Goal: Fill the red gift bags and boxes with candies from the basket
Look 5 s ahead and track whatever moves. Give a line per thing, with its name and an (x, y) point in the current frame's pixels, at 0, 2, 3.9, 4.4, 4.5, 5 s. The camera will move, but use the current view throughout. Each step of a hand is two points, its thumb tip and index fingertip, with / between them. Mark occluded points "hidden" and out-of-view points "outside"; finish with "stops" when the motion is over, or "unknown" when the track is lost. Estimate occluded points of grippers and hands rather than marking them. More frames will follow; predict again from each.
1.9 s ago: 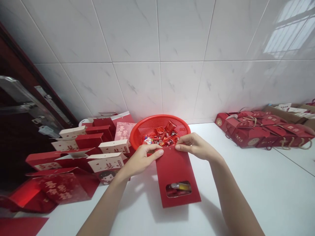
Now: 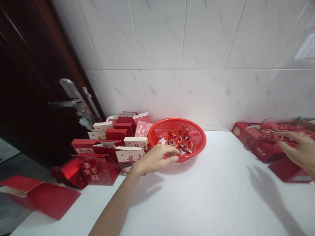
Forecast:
left hand: (178, 157)/(182, 156) (174, 138)/(177, 133) (175, 132)/(178, 132) (174, 152)/(175, 145) (174, 148)/(174, 144) (182, 131)/(177, 132)

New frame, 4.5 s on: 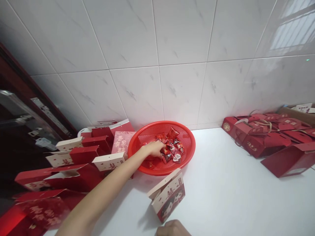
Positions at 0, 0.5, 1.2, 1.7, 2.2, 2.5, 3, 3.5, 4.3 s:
dark wrapped candy: hidden hidden (164, 137) (164, 136) (168, 139) (167, 142) (166, 143) (166, 145) hidden
left hand: (162, 158)/(163, 153) (166, 141)/(161, 141) (163, 133)/(164, 135) (163, 133)/(165, 135) (152, 150)/(153, 146) (156, 162)/(160, 159) (153, 166)/(158, 156) (150, 147)/(156, 143) (150, 173)/(154, 172)

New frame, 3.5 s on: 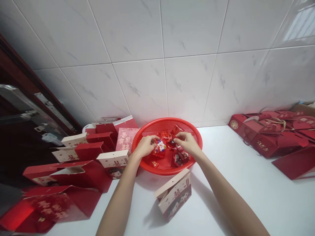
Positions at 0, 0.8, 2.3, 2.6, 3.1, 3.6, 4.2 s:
left hand: (155, 145)/(160, 140) (155, 170)/(158, 169) (169, 141)/(170, 140) (169, 143)/(171, 140) (169, 138)/(167, 145) (169, 137)/(164, 147) (166, 135)/(165, 142)
right hand: (174, 139)/(175, 141) (175, 153)/(169, 149) (166, 147)/(167, 147) (165, 149)/(171, 149) (166, 149)/(173, 148) (168, 150)/(175, 149) (166, 145)/(173, 151)

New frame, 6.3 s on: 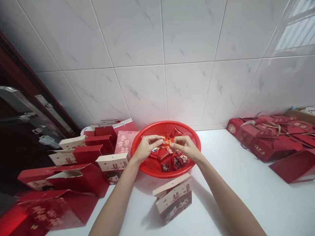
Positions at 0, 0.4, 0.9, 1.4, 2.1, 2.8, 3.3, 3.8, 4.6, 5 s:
small bunch of wrapped candies: (167, 142) (167, 142) (166, 140) (164, 139) (164, 140) (163, 140) (165, 148) (167, 142) (162, 138) (162, 138)
left hand: (165, 141)/(166, 139) (167, 143)/(167, 141) (164, 140)/(164, 139) (162, 139)/(162, 140) (162, 139)/(162, 140) (162, 138)/(159, 140) (166, 146)/(163, 149) (166, 144)/(166, 145) (165, 142)/(162, 143) (166, 142)/(161, 145)
right hand: (169, 145)/(175, 151) (168, 145)/(175, 151) (171, 138)/(173, 143) (179, 168)/(173, 162) (173, 154)/(172, 151) (171, 143)/(176, 143) (173, 139)/(175, 139) (177, 145)/(172, 144) (176, 147)/(170, 144) (177, 163)/(177, 164)

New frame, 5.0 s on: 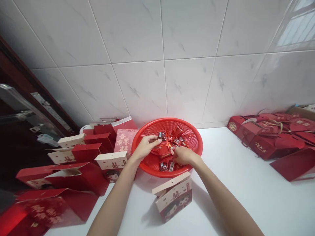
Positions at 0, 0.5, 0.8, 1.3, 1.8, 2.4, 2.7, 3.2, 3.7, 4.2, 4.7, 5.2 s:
small bunch of wrapped candies: (162, 136) (162, 136) (160, 137) (168, 144) (168, 143) (167, 146) (166, 144) (162, 141) (153, 133) (147, 131) (149, 131) (151, 132)
left hand: (165, 140)/(161, 143) (164, 140)/(160, 143) (163, 139)/(154, 144) (168, 149)/(167, 145) (168, 148)/(163, 149) (167, 147)/(167, 142) (167, 149)/(165, 137) (166, 145)/(164, 138) (159, 136)/(155, 131) (154, 131)/(150, 128) (155, 132)/(151, 129) (157, 133)/(153, 129)
right hand: (177, 161)/(177, 162) (180, 156)/(171, 154) (177, 138)/(176, 132) (172, 144)/(169, 135) (172, 145)/(170, 137) (171, 145)/(170, 139) (170, 145)/(167, 137) (178, 133)/(177, 129) (172, 142)/(170, 131) (167, 139)/(170, 143) (170, 159)/(158, 152) (162, 154)/(162, 155)

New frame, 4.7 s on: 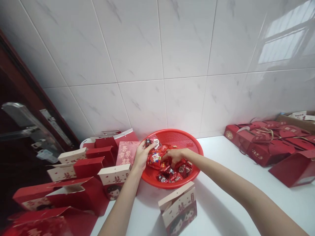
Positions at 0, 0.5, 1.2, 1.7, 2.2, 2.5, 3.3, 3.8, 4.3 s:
right hand: (173, 170)/(161, 163) (165, 166)/(165, 167) (171, 175)/(164, 171) (167, 152)/(165, 147) (167, 141)/(170, 139) (169, 143)/(172, 141) (175, 146)/(174, 143) (178, 152)/(177, 148) (187, 165)/(182, 158)

